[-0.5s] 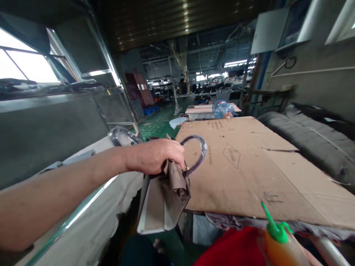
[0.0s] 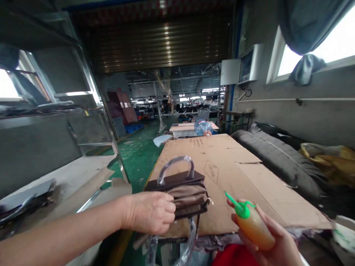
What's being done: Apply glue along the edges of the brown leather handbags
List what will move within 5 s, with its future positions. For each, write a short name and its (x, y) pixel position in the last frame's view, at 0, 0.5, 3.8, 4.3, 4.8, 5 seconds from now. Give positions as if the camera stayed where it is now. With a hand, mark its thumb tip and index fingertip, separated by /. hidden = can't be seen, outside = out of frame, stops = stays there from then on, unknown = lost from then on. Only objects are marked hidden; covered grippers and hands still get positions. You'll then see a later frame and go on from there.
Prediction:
brown leather handbag: (176, 201) (175, 202) (156, 194) (149, 196) (167, 220) (174, 230)
glue bottle with green nozzle: (252, 224) (217, 213) hidden hidden (243, 228) (241, 222)
left hand: (169, 226)/(158, 230) (165, 233)/(154, 240) (164, 185)/(167, 174) (161, 174)/(158, 173) (185, 184)/(185, 182) (189, 198)/(188, 196)
right hand: (252, 204)/(241, 200) (218, 199)/(212, 202) unknown

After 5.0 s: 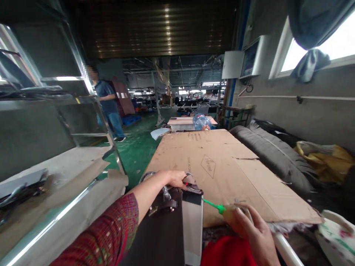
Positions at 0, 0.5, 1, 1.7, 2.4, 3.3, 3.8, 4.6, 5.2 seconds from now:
brown leather handbag: (169, 222) (172, 229) (169, 233) (168, 235) (167, 237) stops
glue bottle with green nozzle: (236, 216) (229, 204) (227, 204) (230, 201) (229, 201) (230, 215) (230, 218) (233, 233) (238, 256)
right hand: (237, 209)/(234, 209) (227, 198)/(225, 199) (224, 197)/(222, 199) (227, 195)/(224, 196) (228, 196)/(225, 195) (231, 213)/(227, 213) (229, 213)/(225, 212) (236, 234)/(232, 235) (235, 243)/(234, 252)

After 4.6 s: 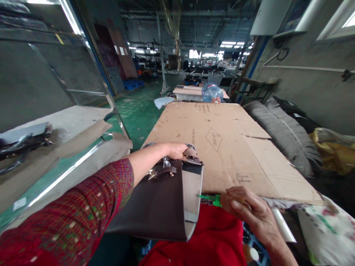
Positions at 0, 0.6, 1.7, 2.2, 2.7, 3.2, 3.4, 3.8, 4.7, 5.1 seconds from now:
brown leather handbag: (164, 196) (163, 195) (167, 162) (165, 206) (156, 140) (169, 172) (168, 171) (167, 158) (170, 156) (169, 156)
glue bottle with green nozzle: (231, 202) (233, 221) (237, 194) (239, 202) (269, 210) (250, 205) (238, 188) (230, 177) (226, 172) (227, 171)
left hand: (186, 162)/(188, 159) (186, 162)/(189, 158) (177, 140)/(179, 135) (157, 173)/(165, 170) (151, 128)/(154, 113) (166, 167)/(180, 162) (162, 167)/(176, 163) (175, 148)/(184, 146) (183, 137)/(187, 136) (183, 138)/(187, 137)
right hand: (234, 204)/(229, 204) (232, 211)/(228, 216) (240, 192)/(235, 188) (240, 199)/(237, 195) (278, 206)/(274, 198) (254, 201)/(247, 195) (241, 185)/(236, 182) (230, 171)/(227, 172) (226, 163)/(226, 170) (227, 162)/(230, 171)

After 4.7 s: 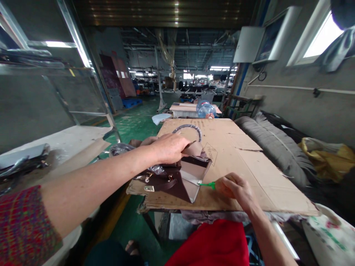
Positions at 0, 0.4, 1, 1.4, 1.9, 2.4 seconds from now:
brown leather handbag: (169, 173) (169, 173) (168, 173) (168, 174) (167, 177) (165, 184)
glue bottle with green nozzle: (224, 186) (225, 185) (224, 191) (223, 193) (222, 197) (222, 204)
left hand: (181, 154)/(185, 153) (181, 155)/(184, 154) (180, 157)/(184, 156) (178, 160)/(183, 160) (174, 165)/(181, 164) (162, 177)/(174, 176)
right hand: (223, 177)/(224, 184) (224, 176)/(227, 185) (222, 183)/(221, 188) (222, 188)/(219, 189) (222, 191)/(218, 191) (221, 194)/(217, 195)

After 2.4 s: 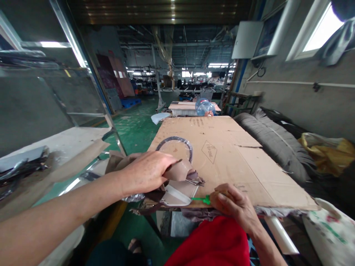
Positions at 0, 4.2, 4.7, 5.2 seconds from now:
brown leather handbag: (164, 183) hidden hidden (157, 205)
glue bottle with green nozzle: (221, 201) (217, 208) (215, 224) (213, 226)
right hand: (220, 192)/(216, 192) (216, 201)/(214, 204) (213, 214)/(210, 218) (212, 217)/(207, 218)

